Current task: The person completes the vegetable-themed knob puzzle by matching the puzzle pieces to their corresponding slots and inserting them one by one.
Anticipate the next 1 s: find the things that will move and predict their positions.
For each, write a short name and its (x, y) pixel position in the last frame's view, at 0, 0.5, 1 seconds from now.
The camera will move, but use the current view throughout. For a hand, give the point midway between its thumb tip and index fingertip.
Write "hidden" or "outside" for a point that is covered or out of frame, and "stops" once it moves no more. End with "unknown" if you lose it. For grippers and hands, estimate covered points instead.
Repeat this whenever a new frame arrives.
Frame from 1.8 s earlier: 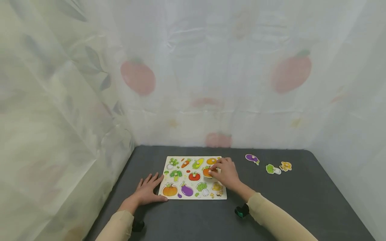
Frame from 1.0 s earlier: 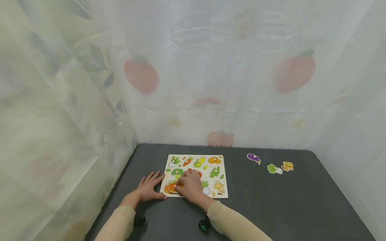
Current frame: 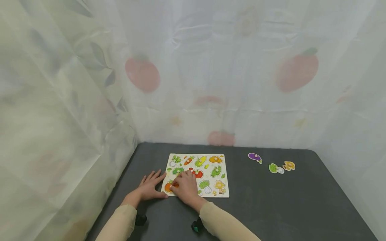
right hand: (166, 188) (166, 188) (174, 181)

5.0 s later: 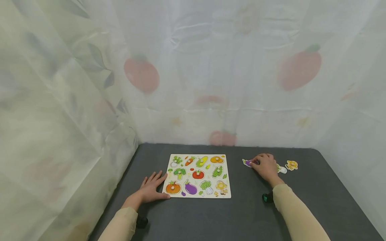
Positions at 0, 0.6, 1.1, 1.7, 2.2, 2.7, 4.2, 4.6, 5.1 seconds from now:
purple eggplant puzzle piece: (249, 163) (247, 163) (230, 162) (210, 172) (194, 184) (191, 187) stops
right hand: (249, 164) (246, 164) (228, 164) (207, 174) (192, 186) (187, 188) (185, 190) (191, 183) (230, 166)

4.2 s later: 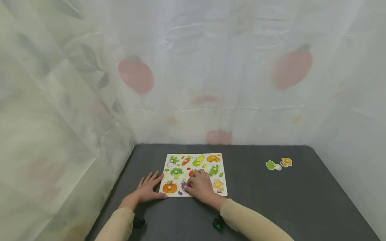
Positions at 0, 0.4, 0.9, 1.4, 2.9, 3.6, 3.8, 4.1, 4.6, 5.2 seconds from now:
green and white cabbage puzzle piece: (274, 165) (274, 165) (274, 165) hidden (274, 166) (273, 166) (270, 165) (258, 163) (228, 170) (208, 180)
right hand: (182, 189) (188, 182) (226, 164) (254, 163) (273, 166) (272, 166) (268, 165) (256, 164) (225, 172) (206, 182)

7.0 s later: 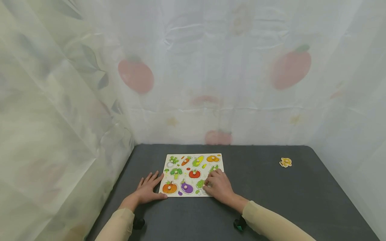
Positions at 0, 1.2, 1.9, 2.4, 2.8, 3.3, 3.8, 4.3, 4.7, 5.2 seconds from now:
yellow mushroom puzzle piece: (286, 162) (286, 162) (285, 162) (285, 162) (285, 162) (285, 162) (285, 161) (273, 159) (259, 161) (240, 167)
right hand: (200, 187) (211, 177) (265, 160) (285, 163) (288, 162) (289, 163) (289, 163) (273, 160) (257, 162) (237, 169)

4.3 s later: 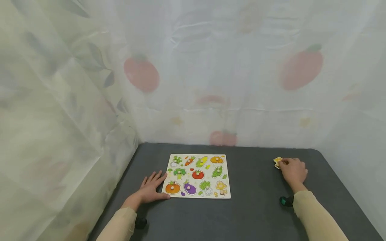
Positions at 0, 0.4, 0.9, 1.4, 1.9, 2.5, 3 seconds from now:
yellow mushroom puzzle piece: (279, 163) (264, 164) (244, 170) (234, 177) (225, 184) (222, 188) hidden
right hand: (279, 163) (262, 164) (241, 171) (229, 177) (221, 185) (217, 188) unknown

